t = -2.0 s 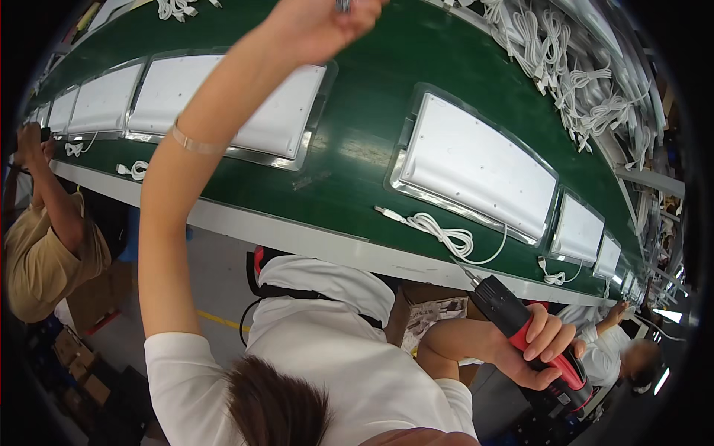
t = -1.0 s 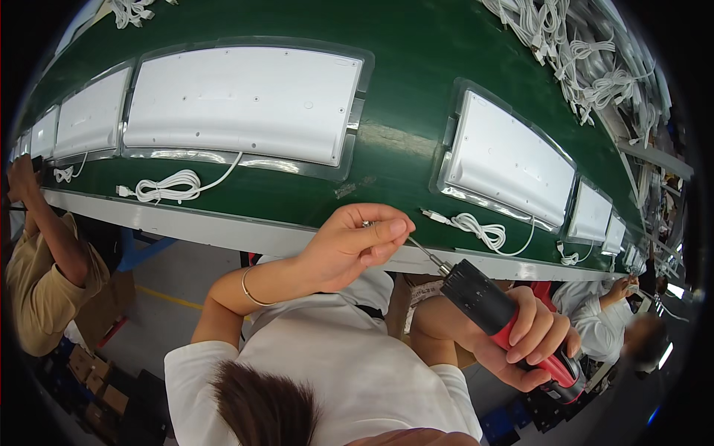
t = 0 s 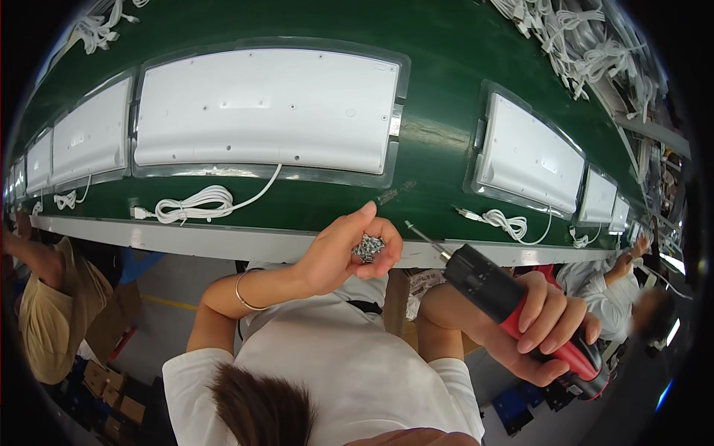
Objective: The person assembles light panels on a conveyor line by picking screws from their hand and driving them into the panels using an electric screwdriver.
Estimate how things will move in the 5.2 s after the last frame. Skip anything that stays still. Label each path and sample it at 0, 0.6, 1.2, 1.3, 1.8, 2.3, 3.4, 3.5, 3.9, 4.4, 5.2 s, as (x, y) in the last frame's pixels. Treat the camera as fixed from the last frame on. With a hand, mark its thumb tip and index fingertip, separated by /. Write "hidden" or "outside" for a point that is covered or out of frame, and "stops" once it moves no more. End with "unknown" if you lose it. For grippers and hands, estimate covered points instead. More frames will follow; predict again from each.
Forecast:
red and black electric screwdriver: (522, 316) (608, 156) (573, 123) (593, 150) (645, 212) (623, 253) (646, 210) (644, 207) (652, 212) (654, 204) (636, 281)
handful of small screws: (368, 248) (346, 192) (269, 174) (322, 177) (545, 216) (552, 198) (539, 225) (539, 219) (574, 226) (581, 234) (552, 228)
left hand: (398, 230)/(397, 256) (367, 174)/(388, 183) (293, 155)/(302, 176) (342, 153)/(348, 175) (550, 206)/(553, 214) (561, 203)/(566, 204) (543, 212)/(547, 212) (542, 205)/(545, 207) (572, 206)/(576, 220) (582, 218)/(581, 230) (565, 229)/(570, 226)
right hand: (573, 362)/(608, 325) (624, 130)/(639, 124) (584, 88)/(594, 91) (602, 117)/(611, 121) (651, 200)/(655, 200) (644, 276)/(654, 257) (653, 197)/(656, 196) (651, 194)/(653, 193) (653, 199)/(656, 198) (651, 192)/(653, 192) (654, 303)/(666, 280)

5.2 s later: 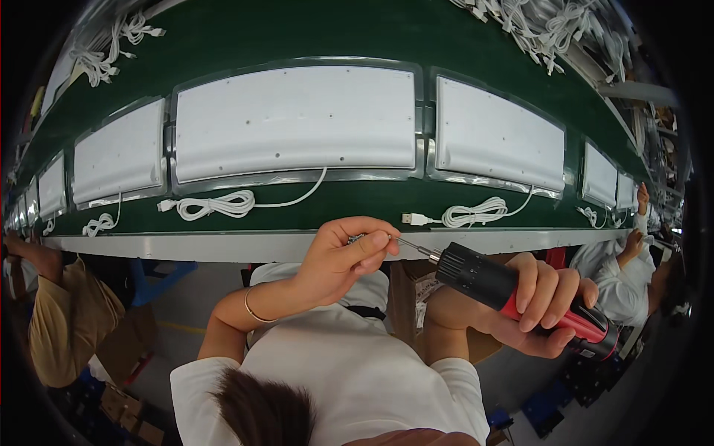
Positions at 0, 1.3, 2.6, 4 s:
red and black electric screwdriver: (522, 299) (527, 162) (521, 275) (637, 205)
handful of small screws: (356, 239) hidden (382, 207) (498, 235)
left hand: (379, 238)/(395, 233) (291, 217)/(310, 216) (406, 206)/(419, 211) (499, 222)/(506, 226)
right hand: (568, 335)/(599, 296) (524, 117)/(557, 110) (559, 314)/(586, 285) (643, 192)/(642, 193)

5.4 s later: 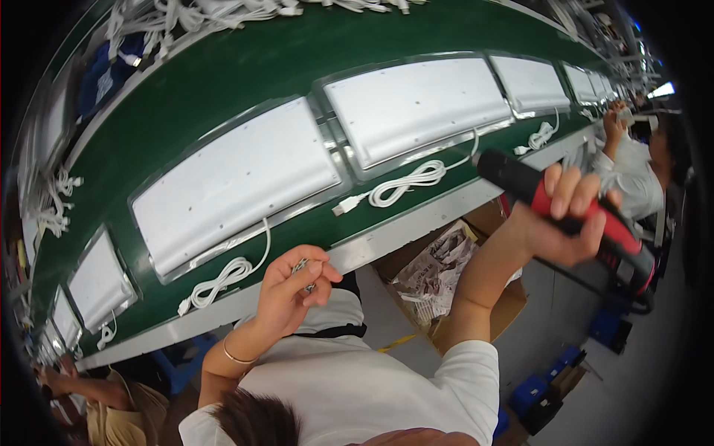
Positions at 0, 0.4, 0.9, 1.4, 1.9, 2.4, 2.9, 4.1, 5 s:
red and black electric screwdriver: (563, 212) (379, 354) (337, 368) (320, 380) (421, 277) (526, 111) (528, 100) (414, 277) (449, 160)
handful of small screws: (303, 275) (260, 309) (234, 306) (223, 318) (236, 303) (249, 288) (261, 274) (280, 263) (265, 285)
left hand: (315, 266)/(330, 258) (268, 285)/(283, 291) (253, 304)/(264, 303) (226, 294)/(240, 292) (310, 239)/(327, 226) (282, 258)/(300, 251) (266, 259)/(275, 269) (299, 258)/(313, 252) (269, 265)/(288, 263)
right hand: (596, 215)/(617, 189) (428, 410)/(476, 363) (373, 426)/(416, 388) (351, 439)/(388, 414) (471, 321)/(506, 273) (528, 82)/(539, 77) (519, 76)/(528, 75) (467, 312)/(493, 259) (457, 126)/(458, 115)

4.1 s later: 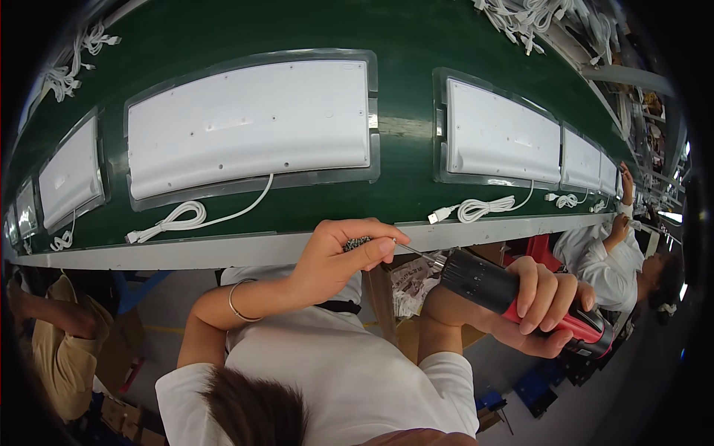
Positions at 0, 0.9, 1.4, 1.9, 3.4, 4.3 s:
red and black electric screwdriver: (524, 301) (583, 215) (578, 214) (592, 206) (478, 326) (515, 256)
handful of small screws: (357, 243) (323, 264) (315, 263) (356, 257) (316, 248) (303, 257)
left hand: (388, 245)/(403, 243) (336, 240)/(362, 245) (329, 237)/(350, 241) (370, 233)/(390, 232) (347, 237)/(366, 244) (330, 259)/(352, 248)
right hand: (567, 338)/(596, 302) (602, 196)/(603, 188) (590, 192)/(593, 194) (598, 181)/(603, 182) (517, 383)/(570, 345) (531, 230)/(584, 205)

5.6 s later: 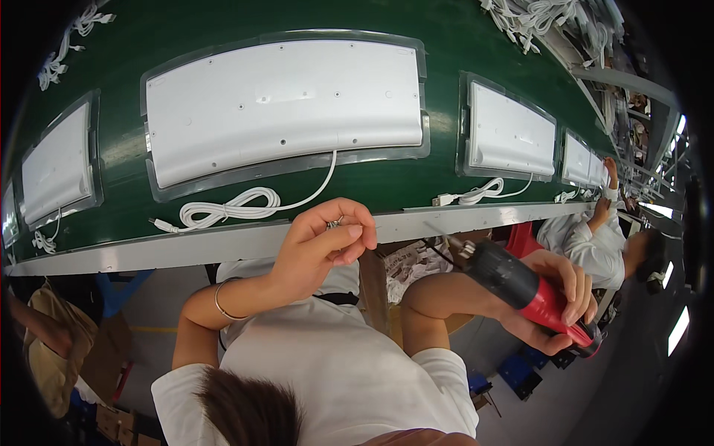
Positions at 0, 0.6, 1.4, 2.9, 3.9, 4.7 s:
red and black electric screwdriver: (527, 292) (451, 370) (430, 405) (386, 342) (380, 330) (464, 160)
handful of small screws: (336, 224) hidden hidden hidden hidden (192, 230)
white light panel with cable: (284, 103) (284, 103) (284, 103) (284, 103) (284, 103) (348, 89)
left hand: (363, 218)/(361, 237) (369, 301)/(341, 312) (325, 384)/(294, 357) (215, 206)/(211, 240) (221, 221)/(239, 229) (198, 208)/(206, 222)
right hand: (574, 338)/(594, 318) (474, 419)/(479, 413) outside (393, 411)/(454, 417) (436, 398)/(493, 358) (449, 144)/(456, 156)

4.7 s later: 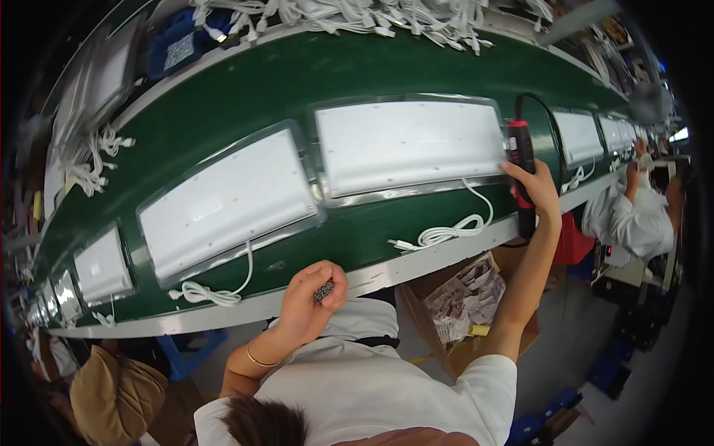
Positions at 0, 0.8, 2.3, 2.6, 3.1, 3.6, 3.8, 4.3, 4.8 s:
red and black electric screwdriver: (522, 176) (562, 230) (554, 172) (549, 158) (537, 151) (527, 184) (492, 261) (499, 337) (506, 341)
handful of small screws: (324, 291) (310, 296) hidden (376, 312) (343, 310) (309, 307) (290, 286) (326, 301) (339, 301)
white light panel with cable: (413, 145) (445, 137) stops
left hand: (325, 271)/(336, 282) (307, 275)/(323, 284) (401, 288)/(427, 290) (387, 291)/(412, 283) (361, 312)/(381, 307) (326, 310)/(339, 302) (305, 291)/(315, 282) (344, 291)/(358, 293) (362, 292)/(376, 294)
right hand: (507, 167)/(515, 174) (567, 236)/(563, 184) (580, 151)/(574, 103) (551, 123)/(554, 95) (518, 119)/(527, 106) (525, 151)/(547, 135) (545, 288)/(577, 219) (560, 392)/(600, 317) (567, 397)/(605, 328)

